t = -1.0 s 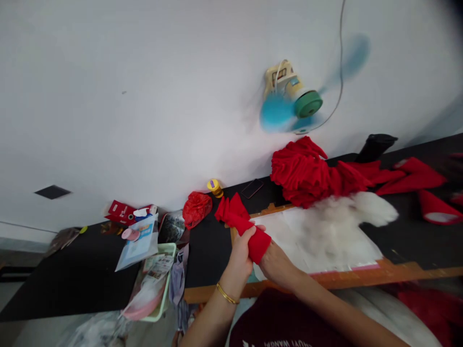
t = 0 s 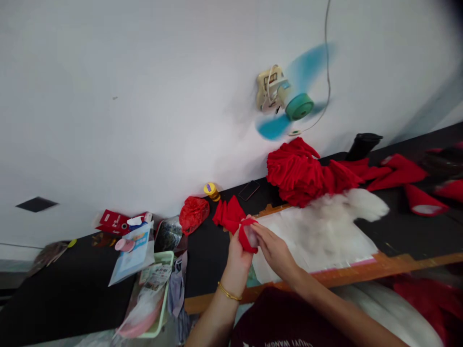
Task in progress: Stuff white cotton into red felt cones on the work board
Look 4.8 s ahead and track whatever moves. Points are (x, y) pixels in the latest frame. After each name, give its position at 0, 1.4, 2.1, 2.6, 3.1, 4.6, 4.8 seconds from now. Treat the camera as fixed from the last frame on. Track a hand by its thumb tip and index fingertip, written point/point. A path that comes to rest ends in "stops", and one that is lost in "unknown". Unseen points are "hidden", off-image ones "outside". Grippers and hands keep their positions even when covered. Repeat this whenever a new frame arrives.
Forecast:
left hand: (245, 224)/(247, 219) (240, 228)/(248, 219) (246, 227)/(245, 222) (240, 223)/(246, 221) (239, 232)/(242, 222) (244, 223)/(251, 225) (242, 224)/(250, 226)
right hand: (261, 237)/(249, 227) (256, 240)/(252, 241) (256, 253)/(248, 253) (258, 244)/(261, 225) (262, 246)/(264, 246) (258, 242)/(252, 242) (261, 241)/(255, 236)

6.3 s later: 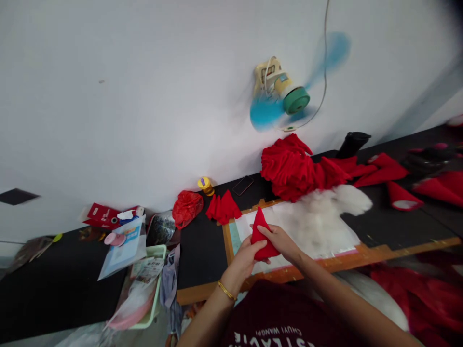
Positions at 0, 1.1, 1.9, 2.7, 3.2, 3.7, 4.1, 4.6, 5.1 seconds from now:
red felt cone stuffed with cotton: (263, 238) (256, 234) (255, 233) (269, 237) (349, 224) (394, 173) stops
left hand: (267, 240)/(267, 235) (251, 227)/(264, 230) (255, 229)/(260, 231) (278, 254)/(274, 241) (276, 254)/(268, 248) (274, 256)/(267, 259) (259, 256)/(255, 261) (245, 253)/(243, 256) (232, 257)/(232, 259)
right hand: (259, 225)/(253, 233) (272, 230)/(269, 230) (269, 234)/(271, 229) (283, 246)/(275, 235) (357, 220)/(358, 228) (317, 210)/(313, 210) (242, 217)/(237, 212) (242, 208)/(238, 209) (237, 203)/(236, 205)

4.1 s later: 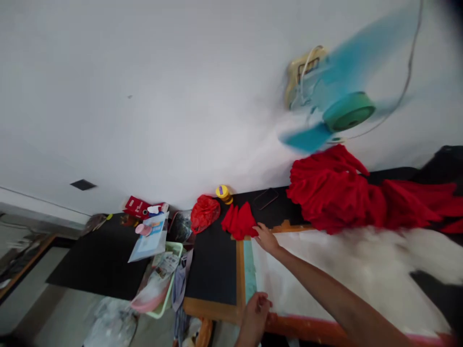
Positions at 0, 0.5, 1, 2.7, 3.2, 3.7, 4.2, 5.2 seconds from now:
flat red felt cone: hidden hidden (250, 225) (268, 273) (271, 294) (277, 288) (292, 288) (294, 280)
left hand: (273, 297)/(268, 298) (256, 286)/(254, 288) (240, 286)/(241, 287) (259, 272)/(260, 270) (264, 278)/(264, 276) (272, 274)/(270, 274) (282, 266)/(280, 252) (287, 255)/(286, 259)
right hand: (259, 237)/(254, 230) (260, 227)/(256, 227) (255, 222)/(253, 223) (308, 301)/(305, 274) (268, 293)/(268, 291) (321, 278)/(314, 257) (324, 255)/(321, 255) (314, 263)/(304, 255)

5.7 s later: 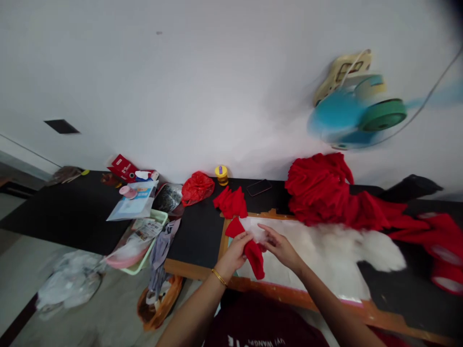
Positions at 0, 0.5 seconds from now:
right hand: (262, 242)/(257, 226) (263, 240)/(266, 243)

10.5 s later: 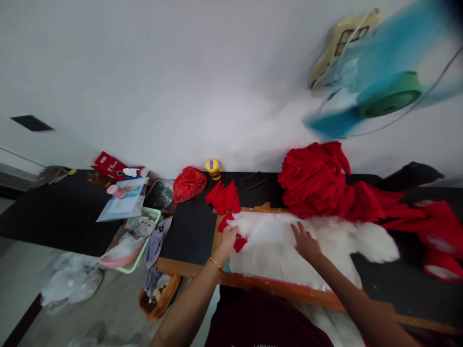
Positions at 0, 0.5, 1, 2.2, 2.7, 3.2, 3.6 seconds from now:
flat red felt cone: (239, 242) (236, 246) (232, 248) (232, 248) (233, 252) (235, 250) hidden
tuft of white cotton: (241, 226) (244, 232) (243, 233) (241, 240) (243, 245) stops
left hand: (241, 225)/(239, 227) (236, 234)/(236, 234) (231, 234)/(232, 234) (231, 240)/(230, 242) (236, 243)/(238, 248) (234, 239)/(236, 238) (242, 252)/(242, 240)
right hand: (296, 241)/(291, 228) (264, 238)/(267, 241) (260, 239)/(262, 240) (246, 240)/(246, 239) stops

